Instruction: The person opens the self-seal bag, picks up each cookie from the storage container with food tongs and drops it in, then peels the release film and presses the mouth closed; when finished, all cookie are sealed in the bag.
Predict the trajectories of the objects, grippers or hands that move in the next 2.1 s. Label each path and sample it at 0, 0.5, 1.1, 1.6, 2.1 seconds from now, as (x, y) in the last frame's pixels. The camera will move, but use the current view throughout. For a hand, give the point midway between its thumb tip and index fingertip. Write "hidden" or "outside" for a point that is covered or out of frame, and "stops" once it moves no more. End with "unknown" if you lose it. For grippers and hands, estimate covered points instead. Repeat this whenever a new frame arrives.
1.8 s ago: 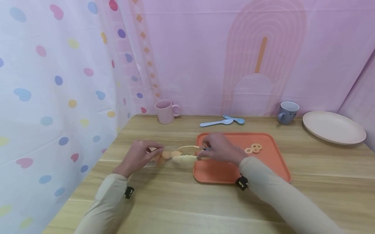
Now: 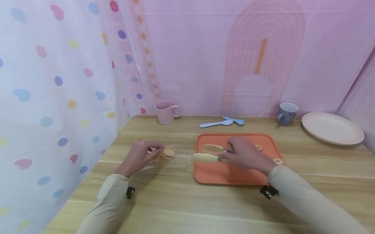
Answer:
yellow-tipped food tongs: (231, 155) (289, 151) (300, 153) (299, 155) (293, 155)
right hand: (216, 154) (267, 151) (277, 151) (276, 153) (271, 153)

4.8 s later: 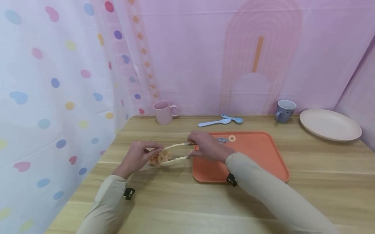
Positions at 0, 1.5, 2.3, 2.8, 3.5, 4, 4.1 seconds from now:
yellow-tipped food tongs: (197, 149) (284, 147) (314, 155) (310, 157) stops
left hand: (154, 150) (155, 152) (155, 156) (158, 153) (166, 142) (168, 151) (168, 151)
right hand: (180, 153) (262, 146) (299, 151) (298, 155) (299, 154) (284, 139) (279, 138)

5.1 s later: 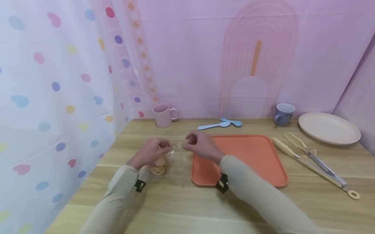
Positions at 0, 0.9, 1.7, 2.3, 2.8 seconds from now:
left hand: (163, 149) (169, 145) (167, 142) (166, 143) (169, 144)
right hand: (176, 143) (170, 141) (168, 140) (165, 141) (170, 142)

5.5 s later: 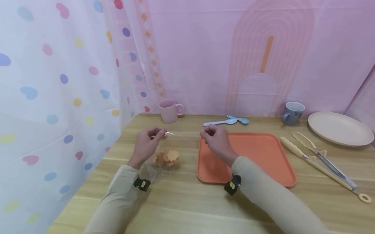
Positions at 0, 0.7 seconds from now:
thin clear release film strip: (187, 135) (226, 145)
left hand: (158, 130) (150, 125)
right hand: (192, 134) (232, 142)

